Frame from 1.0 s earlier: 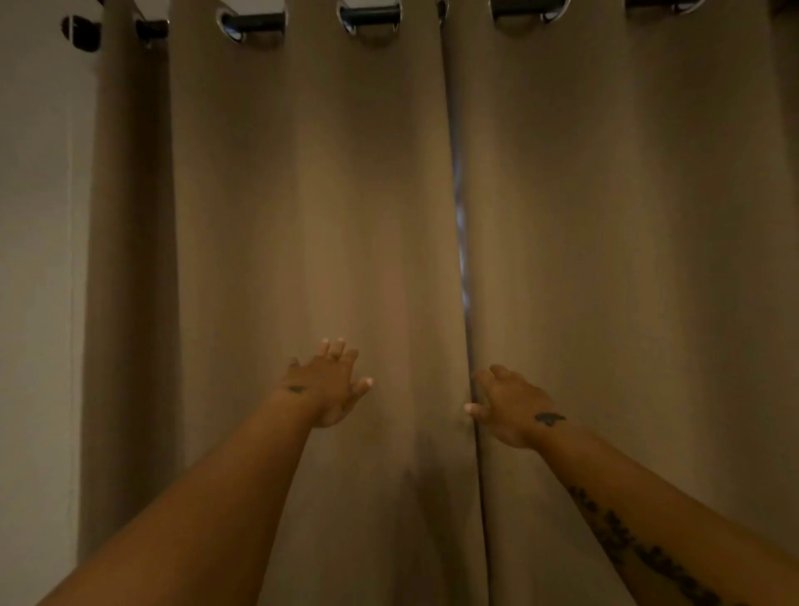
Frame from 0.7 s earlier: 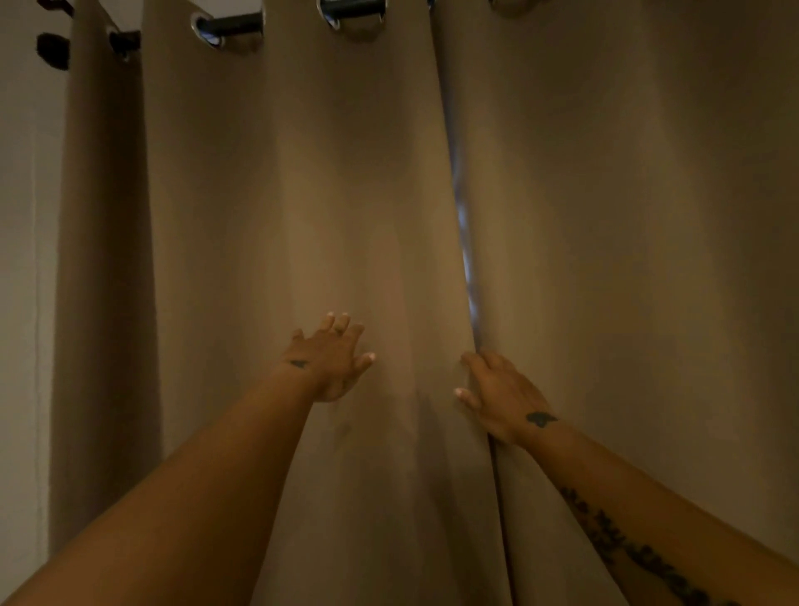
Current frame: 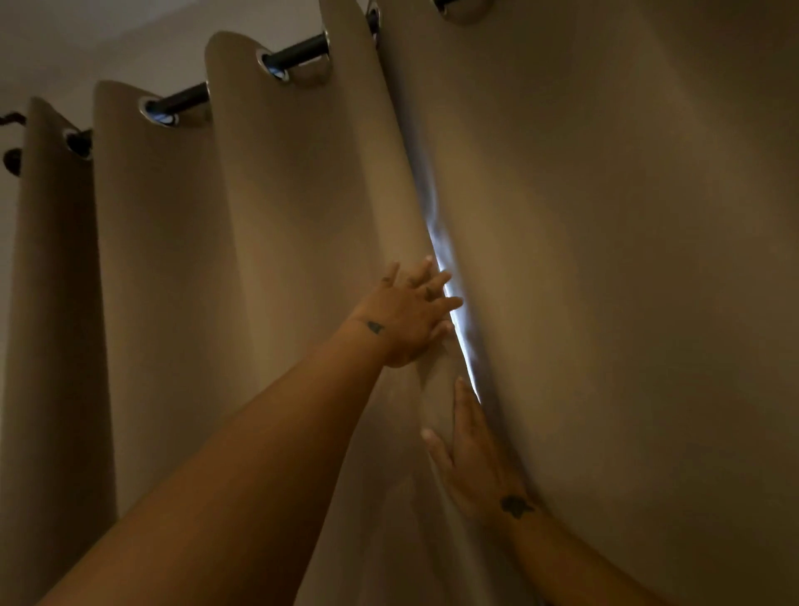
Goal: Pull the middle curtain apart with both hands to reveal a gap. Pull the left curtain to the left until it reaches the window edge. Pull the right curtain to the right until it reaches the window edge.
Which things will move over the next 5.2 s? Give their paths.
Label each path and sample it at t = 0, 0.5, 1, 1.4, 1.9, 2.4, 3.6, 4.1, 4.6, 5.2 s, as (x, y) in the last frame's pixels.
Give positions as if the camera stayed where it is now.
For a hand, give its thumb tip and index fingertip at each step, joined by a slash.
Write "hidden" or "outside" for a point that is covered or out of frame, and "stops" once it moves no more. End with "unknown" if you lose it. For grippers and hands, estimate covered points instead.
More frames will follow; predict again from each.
tan grommet curtain panel: (250, 319) (261, 329) (266, 340) (240, 360) (165, 416) (111, 436) (41, 457) (86, 477) hidden hidden
tan grommet curtain panel: (637, 300) (637, 300) (637, 300) (637, 300) (637, 300) (637, 300) (637, 300) (637, 300) (637, 300) (618, 327)
left hand: (452, 316)/(464, 287) (422, 337)/(429, 318) (388, 362)/(391, 332) (324, 378)/(328, 342) (217, 403)/(226, 368) (124, 426)/(137, 391) (47, 446)/(60, 408) (78, 466)/(86, 426) (294, 466)/(291, 433) (590, 481)/(534, 429)
right hand: (423, 428)/(461, 371) (422, 436)/(430, 390) (404, 482)/(393, 457) (334, 486)/(329, 450) (217, 504)/(213, 468) (108, 528)/(111, 502) (40, 549)/(24, 534) (92, 575)/(94, 554) (382, 379)/(387, 358) (473, 308)/(469, 276)

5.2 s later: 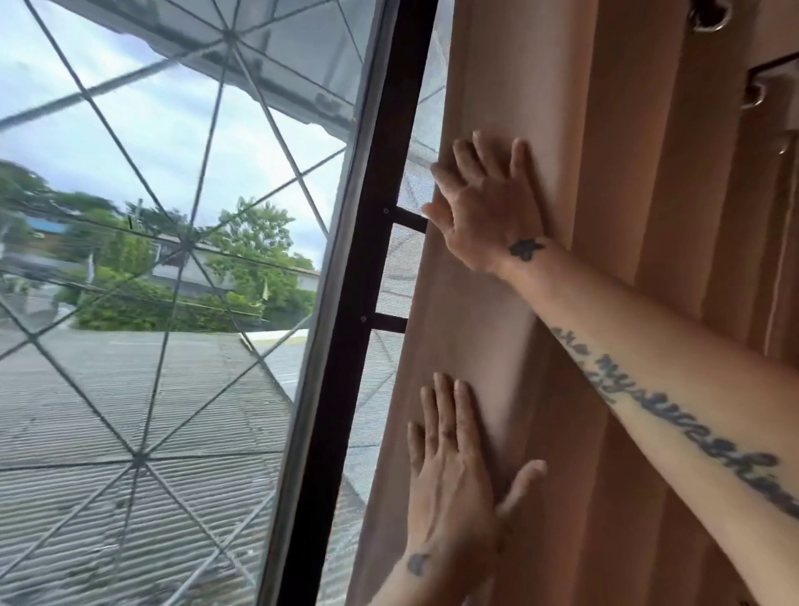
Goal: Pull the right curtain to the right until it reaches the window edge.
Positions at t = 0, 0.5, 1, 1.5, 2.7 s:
tan grommet curtain panel: (587, 306) (595, 327) (655, 332) (672, 326) (709, 381)
left hand: (539, 457)/(437, 375) (550, 431)/(526, 405) (648, 430)/(619, 418) (699, 447)/(679, 390) (699, 497)/(685, 471)
right hand: (427, 201)/(438, 159) (488, 225)/(511, 165) (598, 273)/(633, 230) (642, 297)/(674, 263) (688, 345)/(711, 314)

